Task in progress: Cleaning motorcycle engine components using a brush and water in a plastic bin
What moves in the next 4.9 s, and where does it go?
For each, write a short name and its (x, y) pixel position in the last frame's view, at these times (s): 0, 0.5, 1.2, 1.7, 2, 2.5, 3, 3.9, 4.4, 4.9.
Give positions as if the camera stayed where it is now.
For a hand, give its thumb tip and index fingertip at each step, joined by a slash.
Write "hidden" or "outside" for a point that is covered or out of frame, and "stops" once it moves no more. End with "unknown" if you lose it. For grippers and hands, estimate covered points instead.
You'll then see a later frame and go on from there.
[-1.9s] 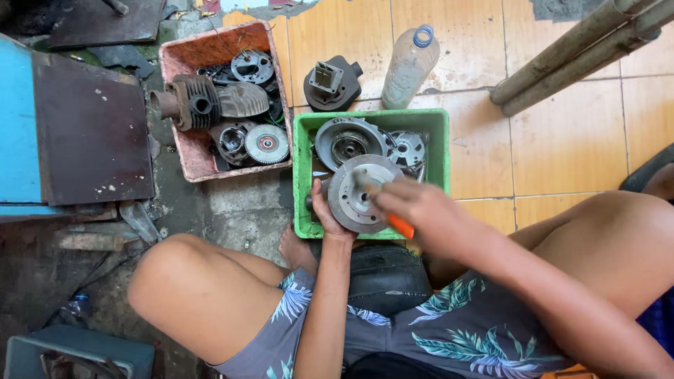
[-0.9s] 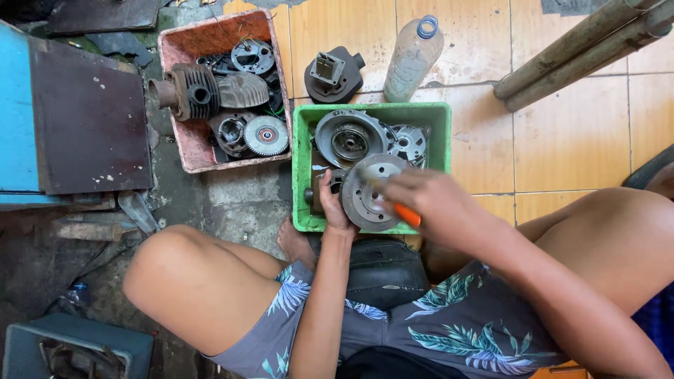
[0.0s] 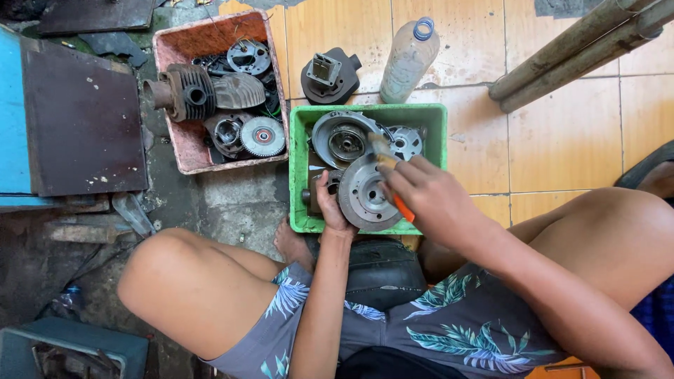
round metal flywheel: (375, 193) (375, 189) (374, 194) (373, 189) (371, 188) (367, 187) (366, 186) stops
orange-handled brush: (392, 179) (374, 226) (405, 182) (377, 236) (393, 197) (376, 247) (404, 180) (397, 230) (403, 200) (404, 205)
left hand: (324, 169)/(357, 163) (324, 171)/(357, 165) (322, 173)/(356, 165) (324, 172)/(357, 163) (319, 172)/(351, 163) (317, 174)/(350, 165) (312, 174)/(345, 163) stops
right hand: (383, 188)/(384, 182) (365, 234)/(363, 230) (394, 185)/(402, 186) (366, 240)/(380, 243) (394, 206)/(391, 201) (371, 260)/(372, 263) (415, 198)/(411, 192) (389, 244)/(394, 240) (404, 215)/(404, 208) (404, 218)/(409, 216)

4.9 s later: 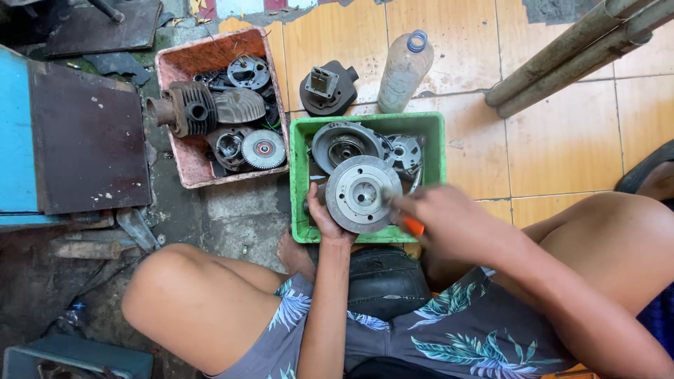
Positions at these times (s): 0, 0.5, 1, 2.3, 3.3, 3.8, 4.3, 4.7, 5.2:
round metal flywheel: (363, 194) (366, 195) (365, 194) (368, 196) (366, 193) (360, 191) (360, 193) (353, 187) (350, 189)
orange-handled brush: (403, 215) (394, 236) (411, 190) (393, 210) (390, 216) (399, 193) (398, 203) (407, 177) (388, 241)
left hand: (311, 182)/(341, 171) (316, 184)/(346, 172) (315, 183)/(346, 172) (316, 183)/(349, 170) (315, 182)/(348, 170) (307, 185)/(338, 171) (308, 186)/(339, 172) (302, 185)/(331, 168) (298, 186)/(325, 168)
right hand: (403, 227)/(408, 226) (392, 248)/(393, 248) (412, 205)/(413, 198) (388, 218)/(386, 221) (387, 224)/(385, 229) (394, 201)/(394, 198) (395, 202)/(390, 213) (399, 183)/(399, 183) (388, 248)/(391, 251)

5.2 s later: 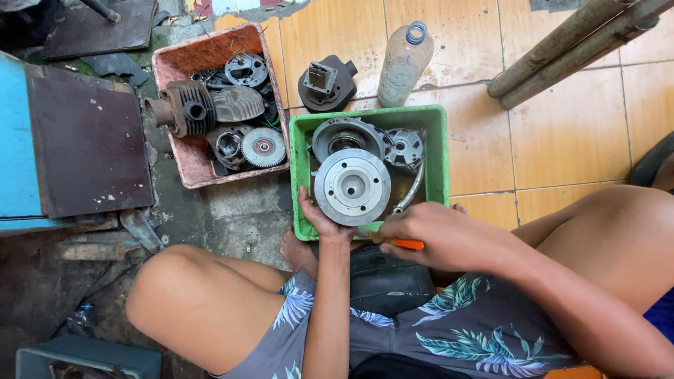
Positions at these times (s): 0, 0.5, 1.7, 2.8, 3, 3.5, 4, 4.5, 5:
round metal flywheel: (352, 186) (339, 187) (365, 193) (367, 194) stops
orange-handled brush: (390, 239) (386, 216) (398, 208) (390, 197) (387, 217) (399, 177) (379, 227) (384, 221) (392, 176)
left hand: (299, 184)/(326, 166) (296, 185)/(324, 168) (312, 184)/(343, 170) (314, 182)/(346, 169) (312, 180)/(343, 166) (315, 183)/(348, 170) (317, 183)/(353, 172) (313, 179)/(345, 168) (313, 177)/(341, 169)
right hand: (390, 247)/(393, 250) (385, 226)/(388, 227) (400, 217)/(401, 218) (389, 204)/(384, 208) (383, 223)/(382, 228) (394, 181)/(398, 181) (368, 239)/(364, 240) (374, 231)/(372, 227) (388, 187)/(391, 179)

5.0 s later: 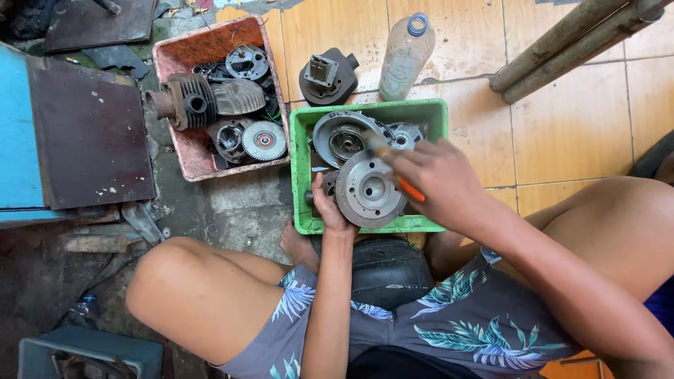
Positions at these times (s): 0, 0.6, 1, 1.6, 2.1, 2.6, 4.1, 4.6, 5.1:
orange-handled brush: (393, 167) (388, 206) (391, 170) (381, 224) (387, 204) (406, 162) (395, 219) (411, 178) (398, 202)
right hand: (388, 178)/(391, 170) (382, 214)/(376, 213) (384, 191)/(375, 187) (379, 236)/(379, 234) (383, 212)/(377, 215) (406, 173)/(411, 171) (392, 228)/(395, 231) (409, 192)/(402, 177) (396, 212)/(395, 216)

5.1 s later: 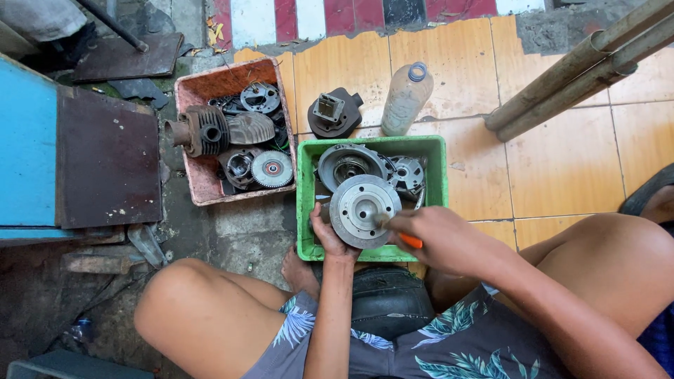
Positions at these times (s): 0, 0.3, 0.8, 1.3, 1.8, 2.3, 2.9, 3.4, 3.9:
orange-handled brush: (397, 231) (408, 209) (395, 244) (395, 242) (416, 198) (390, 249) (388, 206) (378, 236) (388, 218)
left hand: (317, 203)/(347, 191) (317, 203)/(345, 191) (318, 203)/(347, 192) (318, 203)/(345, 192) (315, 204)/(341, 191) (315, 206)/(338, 194) (325, 202)/(354, 191) stops
right hand: (394, 239)/(394, 243) (408, 222)/(405, 214) (393, 253)/(390, 254) (390, 249)/(386, 254) (410, 208)/(411, 205) (384, 257)/(384, 266) (379, 214)/(379, 215) (365, 244)/(366, 251) (377, 226)/(372, 233)

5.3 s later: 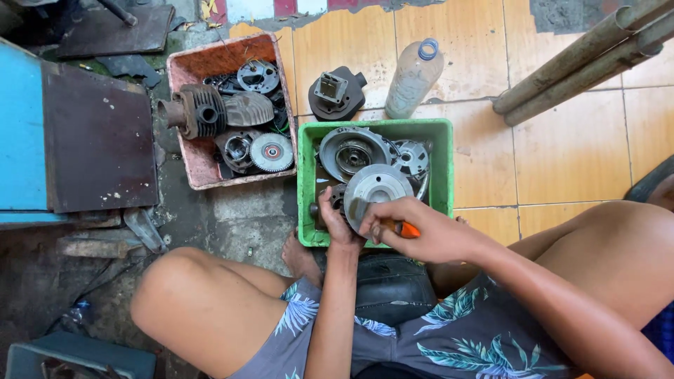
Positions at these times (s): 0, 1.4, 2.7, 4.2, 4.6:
orange-handled brush: (393, 224) (403, 193) (385, 170) (360, 229) (365, 220)
right hand: (374, 234)/(368, 240) (389, 188)/(383, 175) (385, 181)/(380, 168) (357, 246)/(345, 240) (356, 242)/(352, 240)

